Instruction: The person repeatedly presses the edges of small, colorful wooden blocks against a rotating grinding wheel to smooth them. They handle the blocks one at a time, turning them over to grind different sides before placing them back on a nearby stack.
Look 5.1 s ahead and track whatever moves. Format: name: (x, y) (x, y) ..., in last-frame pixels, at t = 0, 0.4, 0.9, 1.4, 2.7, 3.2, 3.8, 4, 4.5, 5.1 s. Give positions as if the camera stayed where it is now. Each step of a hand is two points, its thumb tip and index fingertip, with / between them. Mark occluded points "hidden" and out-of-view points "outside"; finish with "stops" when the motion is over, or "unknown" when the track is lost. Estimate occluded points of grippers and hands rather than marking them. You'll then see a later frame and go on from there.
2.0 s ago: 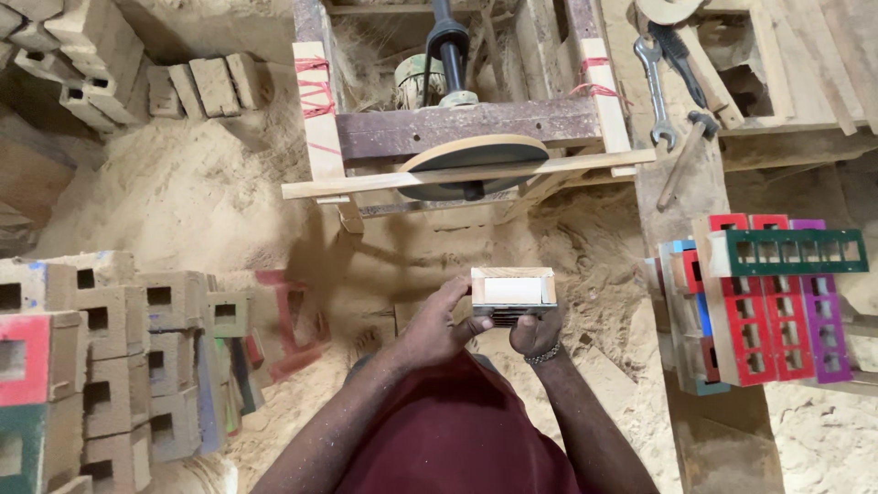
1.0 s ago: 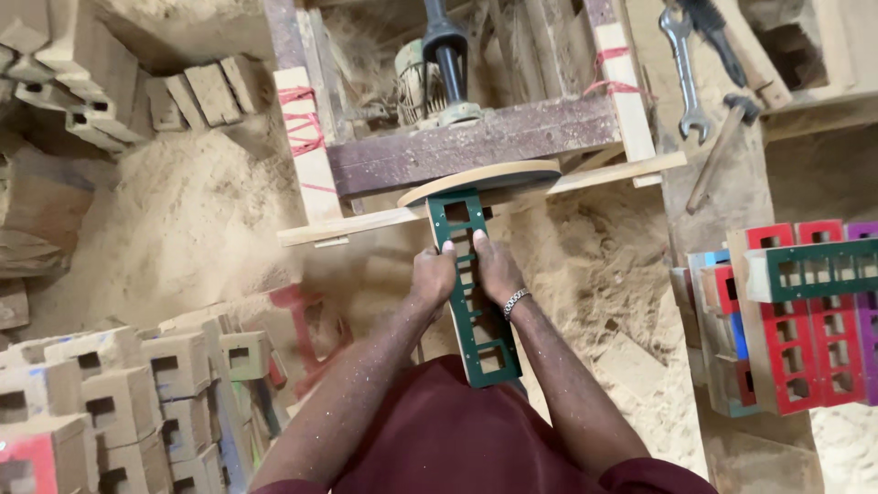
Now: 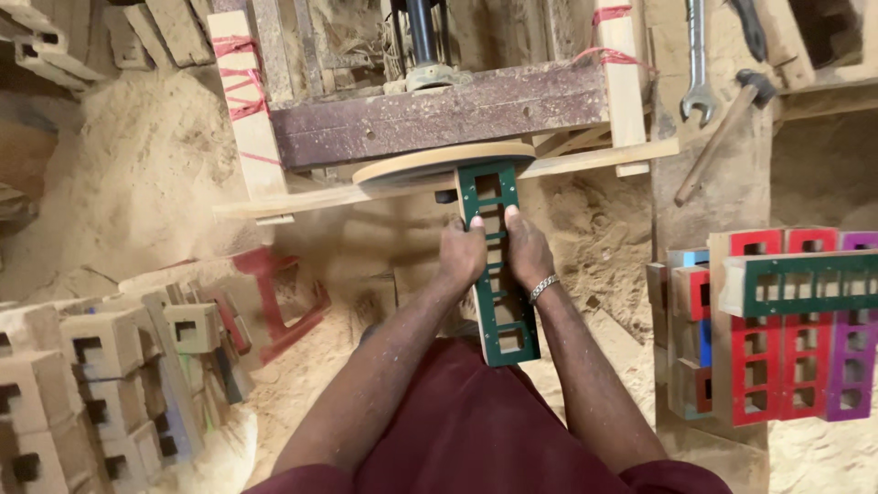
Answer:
green-faced wooden block with square holes: (497, 263) (535, 303) (416, 328) (354, 234) (414, 199) (452, 190) (528, 176) (544, 171) (531, 312) (469, 331)
left hand: (478, 219)/(476, 226) (524, 288)/(520, 259) (395, 322)/(388, 294) (319, 251)/(306, 236) (380, 214)/(382, 210) (423, 204)/(425, 210) (500, 187)/(490, 190) (518, 181)/(487, 196) (471, 338)/(461, 299) (398, 366)/(387, 316)
right hand: (514, 210)/(508, 228) (560, 280)/(540, 264) (451, 339)/(476, 291) (467, 227)/(440, 251) (522, 181)/(500, 200) (563, 173)/(538, 182) (639, 156)/(610, 175) (657, 151)/(626, 169) (654, 341)/(615, 289) (592, 370)/(571, 293)

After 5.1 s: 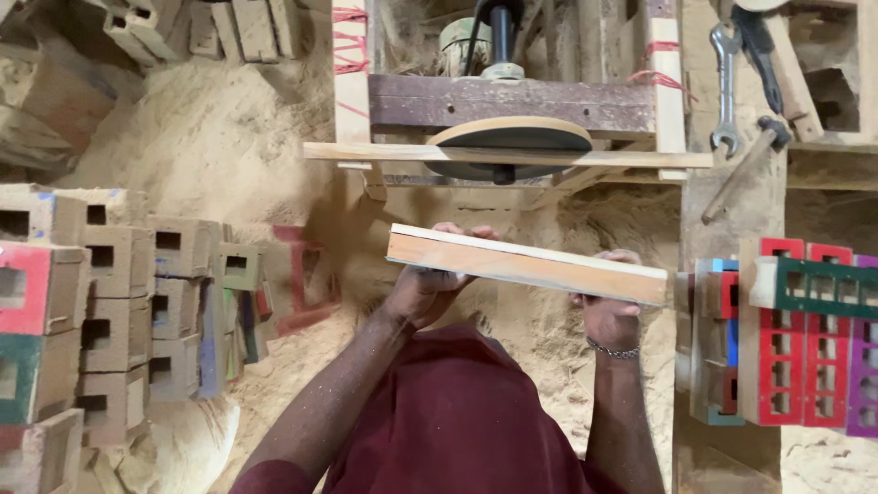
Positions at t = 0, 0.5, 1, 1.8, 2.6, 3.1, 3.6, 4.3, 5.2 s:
green-faced wooden block with square holes: (527, 266) (527, 268) (511, 261) (530, 289) (498, 255) (479, 244) (497, 238) (521, 238) (560, 234)
left hand: (465, 279)/(459, 236) (460, 283)/(457, 235) (446, 266)/(442, 231) (480, 273)/(426, 248) (482, 211)/(492, 220) (467, 196)/(473, 206) (486, 194)/(490, 202) (511, 195)/(511, 202) (555, 189)/(557, 202)
right hand: (636, 315)/(613, 258) (635, 322)/(614, 256) (583, 295)/(611, 266) (561, 333)/(603, 289) (521, 214)/(498, 220) (496, 198)/(480, 224) (518, 196)/(499, 212) (543, 197)/(520, 216) (582, 187)/(562, 214)

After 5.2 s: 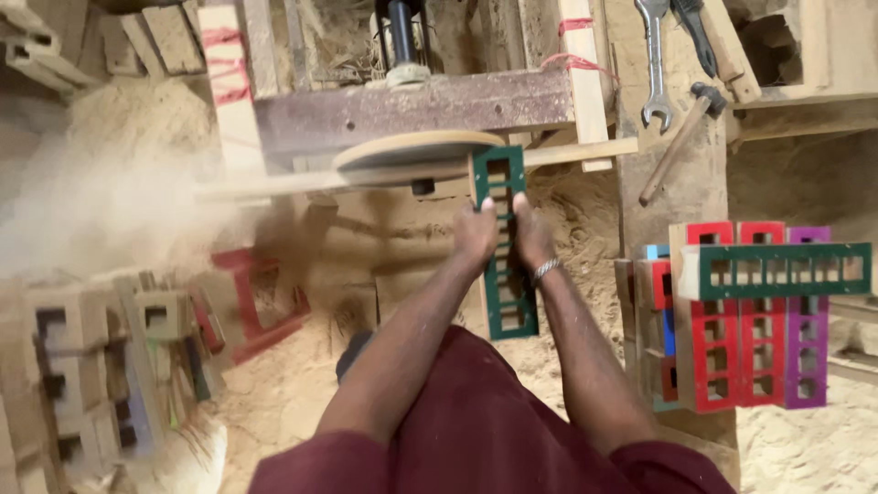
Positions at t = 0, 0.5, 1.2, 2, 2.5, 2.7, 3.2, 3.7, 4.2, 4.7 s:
green-faced wooden block with square holes: (505, 242) (513, 330) (415, 267) (452, 253) (495, 241) (519, 282) (462, 313) (399, 283) (372, 199) (358, 177)
left hand: (492, 198)/(498, 209) (473, 358)/(475, 297) (392, 218)/(409, 231) (434, 216)/(436, 220) (479, 199)/(478, 210) (492, 266)/(492, 239) (410, 302)/(423, 295) (326, 307)/(352, 292) (327, 205)/(345, 207) (317, 172)/(329, 185)
right hand: (521, 190)/(510, 217) (514, 353)/(502, 307) (427, 217)/(415, 238) (469, 208)/(455, 229) (513, 194)/(497, 215) (538, 269)/(532, 256) (428, 320)/(438, 291) (493, 321)/(492, 326) (469, 185)/(443, 186) (452, 168)/(432, 183)

